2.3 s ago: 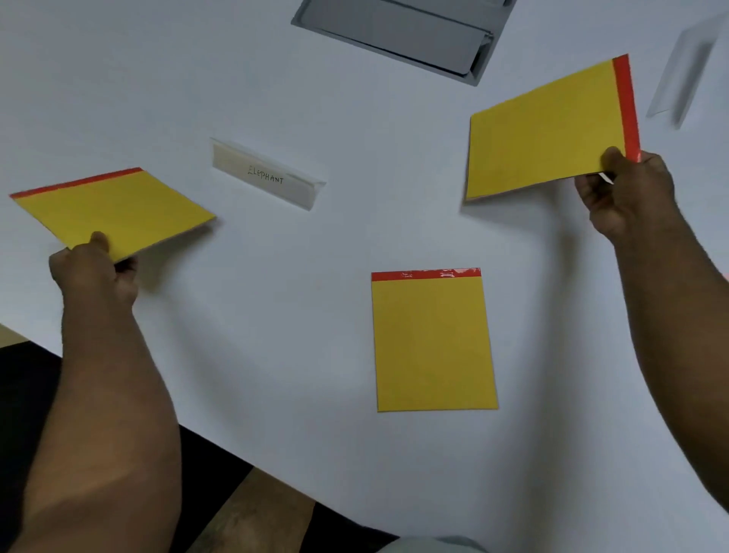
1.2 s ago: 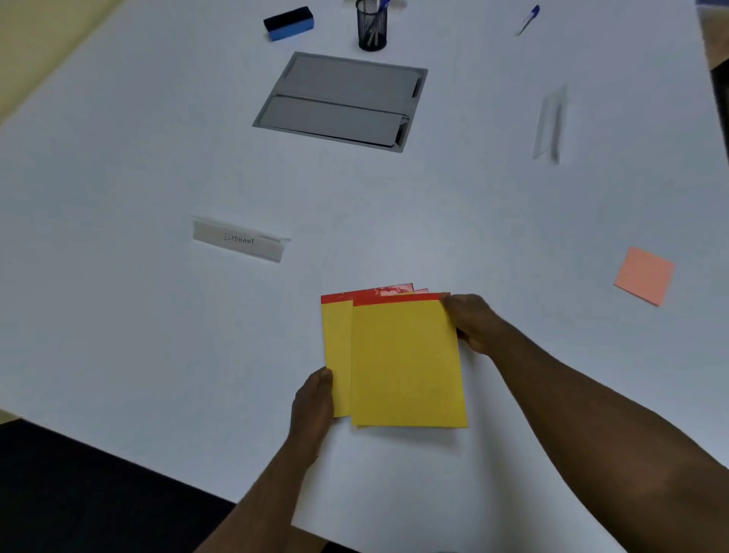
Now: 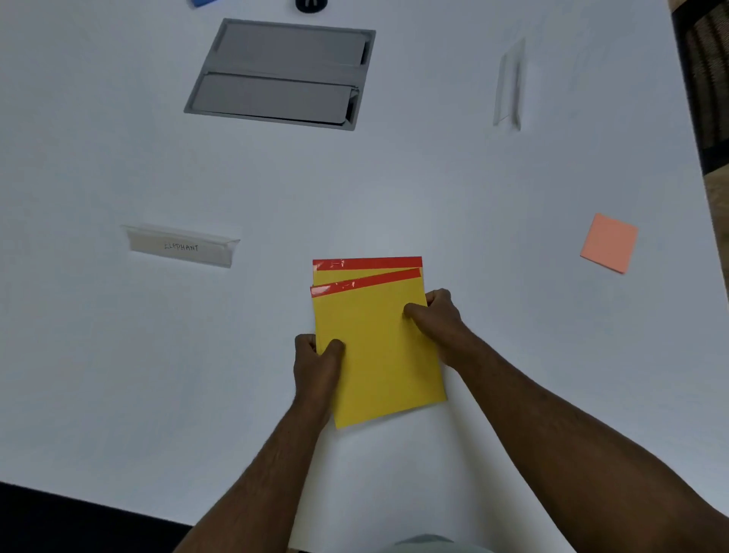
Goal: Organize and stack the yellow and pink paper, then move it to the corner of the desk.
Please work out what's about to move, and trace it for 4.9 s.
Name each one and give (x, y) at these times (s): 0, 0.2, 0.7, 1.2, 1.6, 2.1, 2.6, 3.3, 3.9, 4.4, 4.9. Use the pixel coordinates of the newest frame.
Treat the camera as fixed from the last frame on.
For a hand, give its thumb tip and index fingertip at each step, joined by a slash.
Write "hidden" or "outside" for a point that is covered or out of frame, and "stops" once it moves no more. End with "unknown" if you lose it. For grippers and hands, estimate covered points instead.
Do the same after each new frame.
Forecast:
yellow notepad with red binding: (377, 345) (386, 317) (382, 297) (367, 278) (418, 319) (419, 316) (417, 353) outside hidden outside outside
yellow notepad with red binding: (362, 268) (374, 240) hidden hidden hidden hidden hidden hidden hidden hidden hidden
pink sticky note pad: (609, 243) (609, 243) (609, 243) (609, 243) (612, 238) (607, 243) (588, 308) (97, 492) hidden outside outside
left hand: (337, 342)/(326, 341) (343, 323)/(320, 295) (349, 315)/(326, 278) (356, 301)/(339, 279) (392, 321)/(384, 302) (397, 317)/(387, 303) (392, 358)/(378, 341) outside unknown
right hand: (407, 308)/(421, 300) (426, 288)/(440, 261) (428, 304)/(431, 267) (522, 258)/(536, 249) (597, 245)/(637, 249) (588, 253)/(618, 262) (567, 324)/(607, 310) (153, 523)/(97, 500) unknown

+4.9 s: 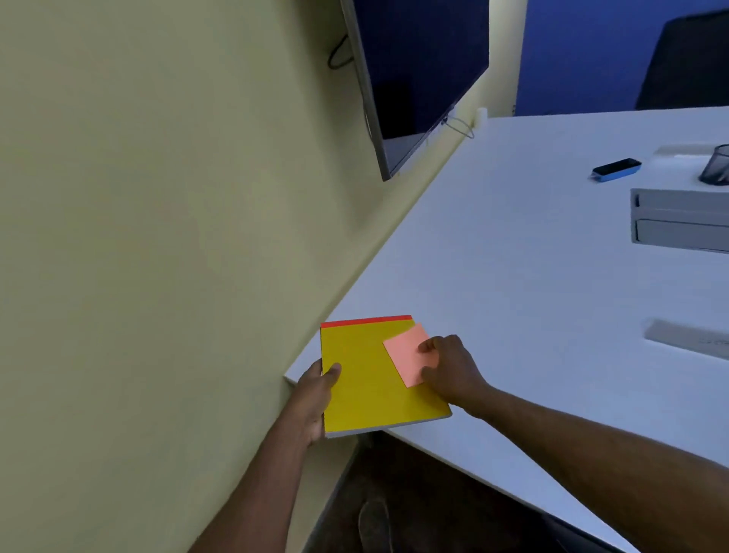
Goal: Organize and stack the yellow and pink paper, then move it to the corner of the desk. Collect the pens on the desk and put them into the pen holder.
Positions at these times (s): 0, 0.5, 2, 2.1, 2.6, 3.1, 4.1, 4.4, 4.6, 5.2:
yellow notepad with red binding: (376, 375) (370, 338) (359, 328) (359, 328) (359, 328) hidden hidden hidden hidden hidden
pink sticky note pad: (411, 355) (395, 335) (389, 314) (389, 314) (389, 314) hidden hidden hidden hidden hidden
left hand: (338, 368)/(342, 361) (346, 323)/(351, 319) (379, 322)/(366, 299) (392, 321)/(383, 299) (529, 375)/(539, 336) unknown
right hand: (424, 370)/(421, 347) (393, 349)/(402, 334) (387, 320)/(410, 314) (396, 321)/(419, 316) (532, 375)/(589, 362) unknown

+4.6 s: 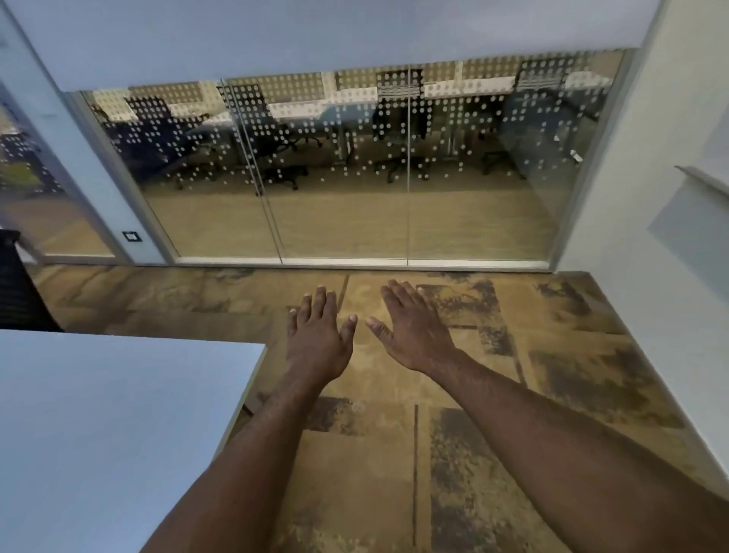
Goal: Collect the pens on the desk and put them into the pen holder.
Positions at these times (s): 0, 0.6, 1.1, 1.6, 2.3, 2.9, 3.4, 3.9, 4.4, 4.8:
left hand: (351, 314)/(329, 289) (313, 223)/(297, 215) (258, 208)/(240, 205) (178, 199)/(156, 202) (75, 202)/(54, 207) outside outside outside outside outside
right hand: (368, 318)/(385, 285) (327, 219)/(334, 206) (269, 200)/(269, 191) (196, 188)/(191, 187) (90, 192)/(85, 190) outside outside outside outside outside

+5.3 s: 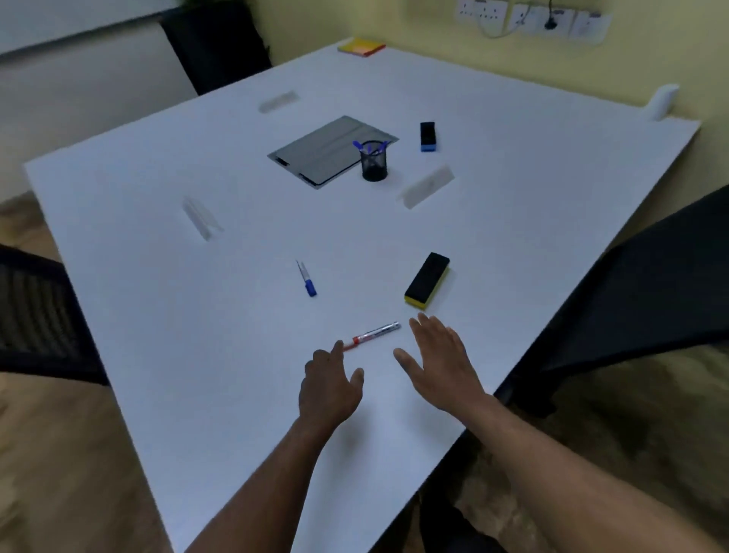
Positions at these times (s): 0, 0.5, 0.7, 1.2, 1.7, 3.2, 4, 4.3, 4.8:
red-capped marker: (371, 335) (371, 335) (366, 336) (346, 326) (306, 274) (377, 137) (371, 140) (379, 143) (384, 191)
blue-capped marker: (305, 278) (305, 278) (305, 278) (305, 276) (307, 230) hidden (377, 141) (388, 143) (396, 180)
black mesh pen holder: (374, 161) (374, 161) (374, 161) (374, 161) (374, 161) (374, 161) (373, 154) (382, 157) (388, 205)
left hand: (360, 367)/(337, 340) (355, 347)/(347, 328) (352, 345)/(352, 336) (328, 337)/(326, 335) (286, 256)/(290, 261) (368, 259)/(334, 233) (368, 259)/(336, 234) (355, 273)/(331, 258) (345, 324)/(332, 316)
right hand: (398, 347)/(412, 315) (362, 320)/(352, 304) (359, 306)/(342, 287) (314, 277)/(298, 274) (310, 233)/(314, 233) (368, 136)/(378, 129) (376, 154)/(384, 154) (385, 159)/(392, 156) (393, 216)/(399, 210)

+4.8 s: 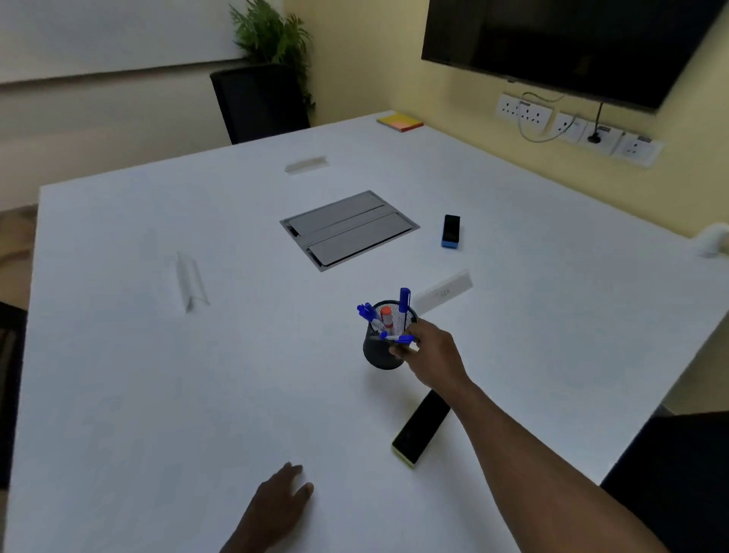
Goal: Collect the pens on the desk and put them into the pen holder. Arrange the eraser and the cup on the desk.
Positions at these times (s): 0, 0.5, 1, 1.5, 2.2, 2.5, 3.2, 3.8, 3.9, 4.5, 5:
red-capped marker: (387, 319) (430, 539) outside outside outside outside (704, 208) (615, 190) (608, 184) (601, 176) (601, 176)
blue-capped marker: (403, 310) (458, 522) outside outside outside outside (715, 204) (624, 186) (618, 181) (610, 177) (610, 177)
black mesh pen holder: (388, 336) (426, 548) outside outside outside outside (682, 228) (602, 205) (596, 200) (587, 197) (587, 197)
left hand: (311, 480)/(299, 457) outside/(396, 517) outside outside outside outside (690, 248)/(654, 224) (633, 269)/(586, 243) (634, 269)/(586, 243) (631, 271)/(588, 242) (592, 267)/(578, 266)
right hand: (393, 354)/(401, 349) outside outside outside outside outside (701, 225)/(695, 206) (610, 201)/(615, 188) (604, 195)/(608, 184) (603, 200)/(618, 187) (597, 248)/(587, 243)

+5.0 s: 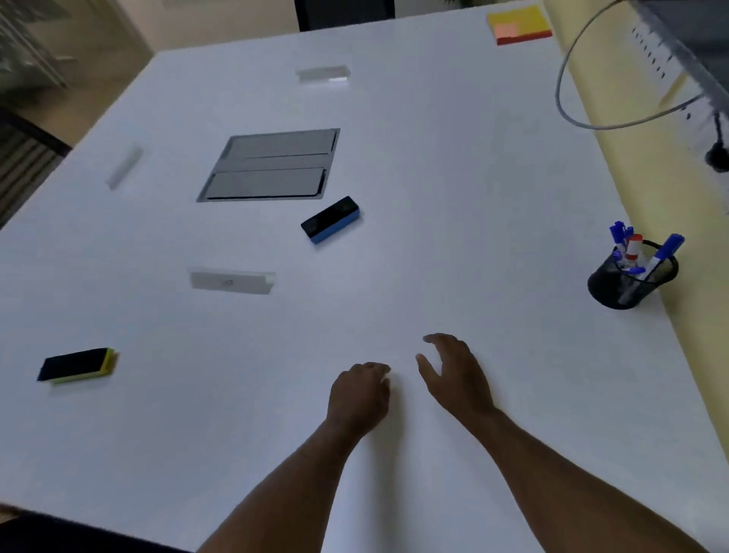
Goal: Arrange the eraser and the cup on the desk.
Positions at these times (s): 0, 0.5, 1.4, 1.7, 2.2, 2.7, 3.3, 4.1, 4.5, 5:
blue and black whiteboard eraser: (330, 220) (330, 220) (326, 224) (338, 234) (381, 291) (457, 373) (482, 409) (687, 384) (694, 397) (694, 397)
yellow and black whiteboard eraser: (76, 365) (76, 365) (75, 366) (116, 351) (214, 338) (313, 405) (362, 410) (458, 402) (514, 391) (615, 372)
left hand: (379, 374)/(382, 360) (162, 358)/(145, 336) (93, 372)/(93, 356) (116, 363)/(109, 346) (212, 337)/(196, 339) (317, 436)/(299, 393) (374, 430)/(346, 413) (471, 421)/(438, 400) (525, 419)/(496, 397) (469, 447)/(454, 377)
right hand: (417, 357)/(423, 340) (323, 305)/(327, 278) (339, 223)/(332, 212) (343, 256)/(351, 228) (366, 281)/(375, 290) (433, 354)/(461, 364) (467, 411)/(496, 413) (657, 380)/(711, 384) (494, 391)/(514, 391) (591, 384)/(634, 378)

